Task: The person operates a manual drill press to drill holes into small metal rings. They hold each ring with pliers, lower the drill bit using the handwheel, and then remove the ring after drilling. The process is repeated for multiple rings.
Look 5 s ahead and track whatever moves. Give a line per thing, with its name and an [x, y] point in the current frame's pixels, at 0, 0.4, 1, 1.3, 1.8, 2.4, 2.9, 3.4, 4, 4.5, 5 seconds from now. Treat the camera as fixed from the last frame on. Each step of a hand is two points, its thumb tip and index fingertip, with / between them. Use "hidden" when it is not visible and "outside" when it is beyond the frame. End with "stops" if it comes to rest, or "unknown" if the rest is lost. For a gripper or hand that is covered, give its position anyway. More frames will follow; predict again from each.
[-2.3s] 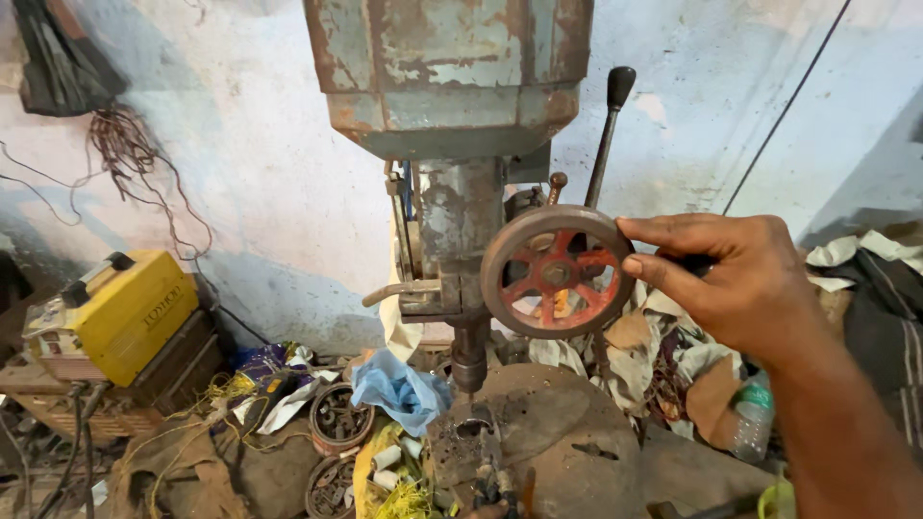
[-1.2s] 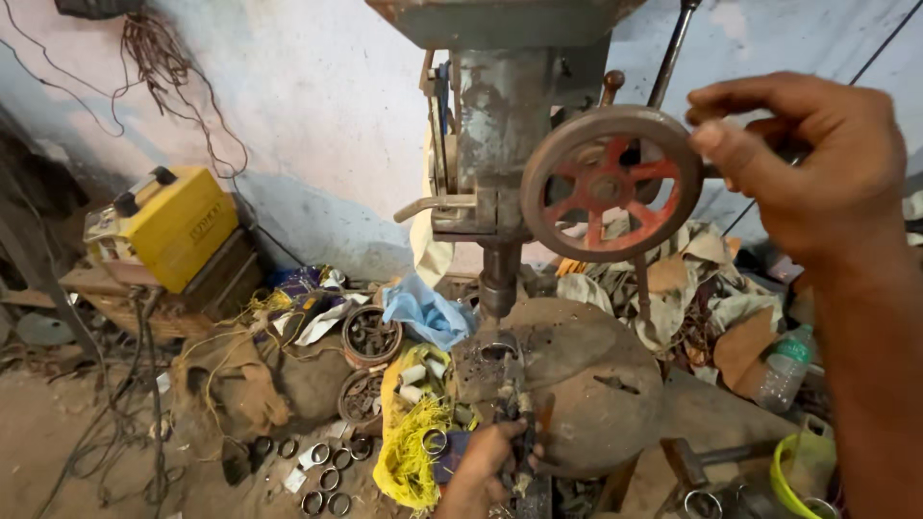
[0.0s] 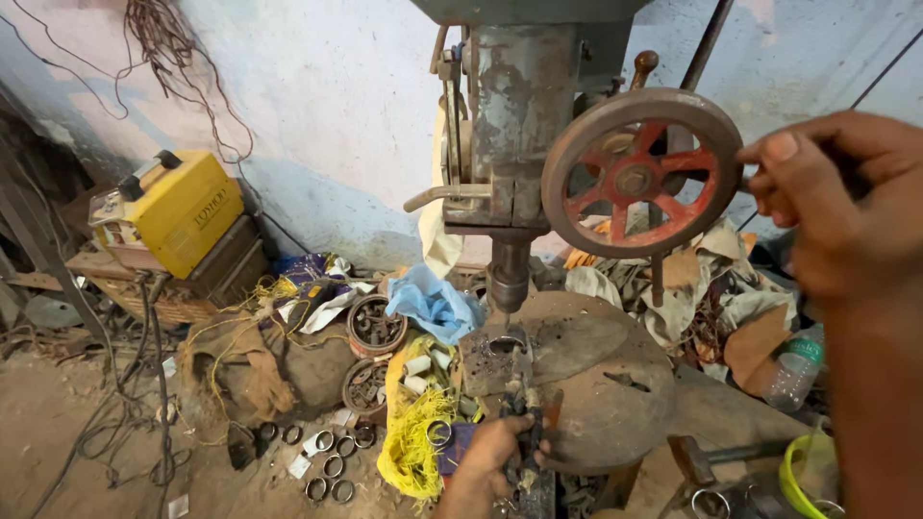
drill press feed lever with black knobs: [750, 183] [750, 182] [759, 163] [785, 145] [767, 174] [765, 174] [762, 183] stops
right hand: [778, 135]/[758, 151] [783, 133]/[763, 158] [841, 71]/[782, 114] [904, 64]/[842, 95] [865, 114]/[834, 152] [854, 116]/[831, 141] [849, 130]/[828, 161] [848, 131]/[827, 160] [840, 124]/[812, 162] [838, 124]/[804, 166] [839, 131]/[815, 163]

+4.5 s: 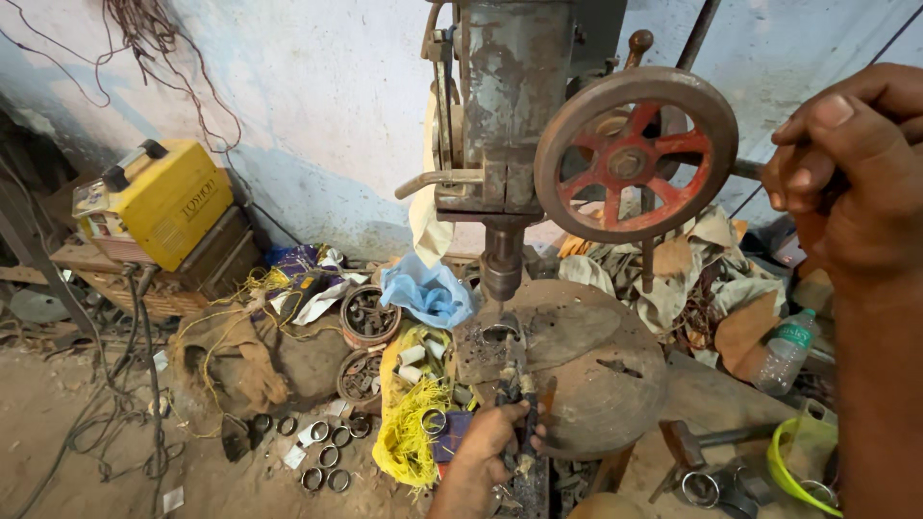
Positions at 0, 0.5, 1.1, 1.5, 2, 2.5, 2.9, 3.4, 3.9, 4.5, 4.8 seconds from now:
drill press feed lever with black knobs: [750, 169] [751, 171] [751, 170] [747, 184] [711, 250] [712, 244] [710, 246] [726, 234] [717, 250] [703, 234] [698, 230]
right hand: [831, 107]/[796, 149] [831, 114]/[806, 147] [833, 110]/[808, 145] [842, 138]/[811, 175] [804, 312]/[765, 329] [792, 278]/[739, 284] [643, 325]/[649, 307] [643, 294]/[628, 275] [641, 305]/[633, 286] [644, 293]/[640, 264] [635, 288]/[651, 247]

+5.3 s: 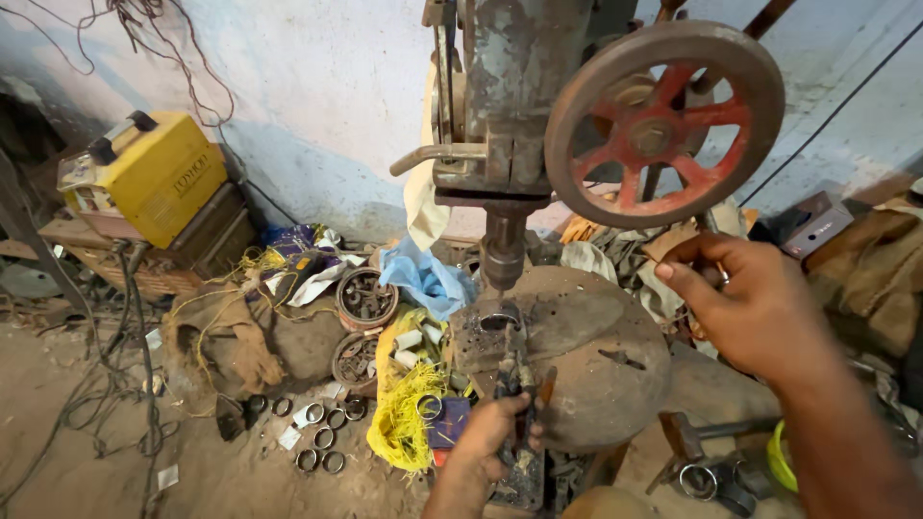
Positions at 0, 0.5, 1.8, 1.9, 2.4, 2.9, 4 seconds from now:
right hand: [661, 271]/[667, 270] [658, 267]/[664, 260] [657, 270]/[664, 261] [656, 271]/[663, 262] [649, 272]/[657, 266] [645, 265]/[657, 259] outside

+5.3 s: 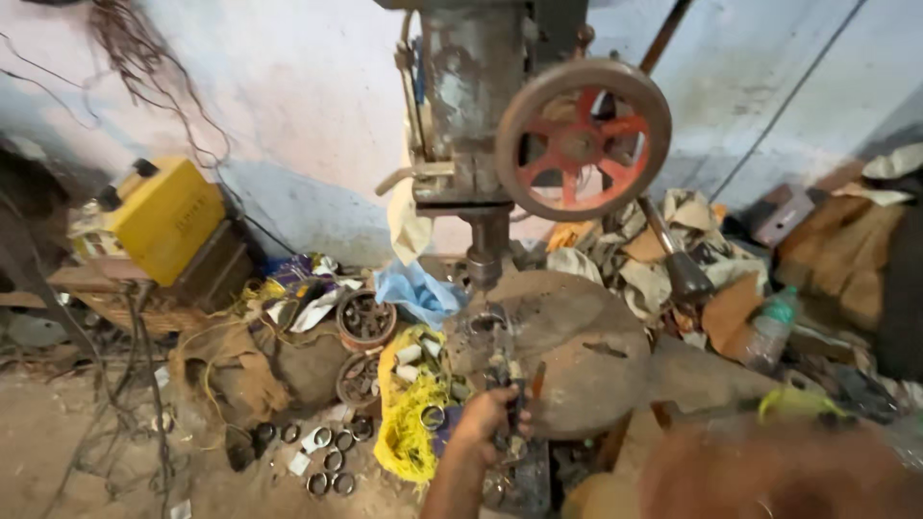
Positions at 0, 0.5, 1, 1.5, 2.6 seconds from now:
drill press feed lever with black knobs: [668, 245] [651, 221] [655, 230] [659, 226] [657, 223]
right hand: [646, 450]/[632, 400] [619, 234]/[636, 206] [601, 263]/[635, 184] [609, 256]/[645, 194] [609, 250]/[641, 200]

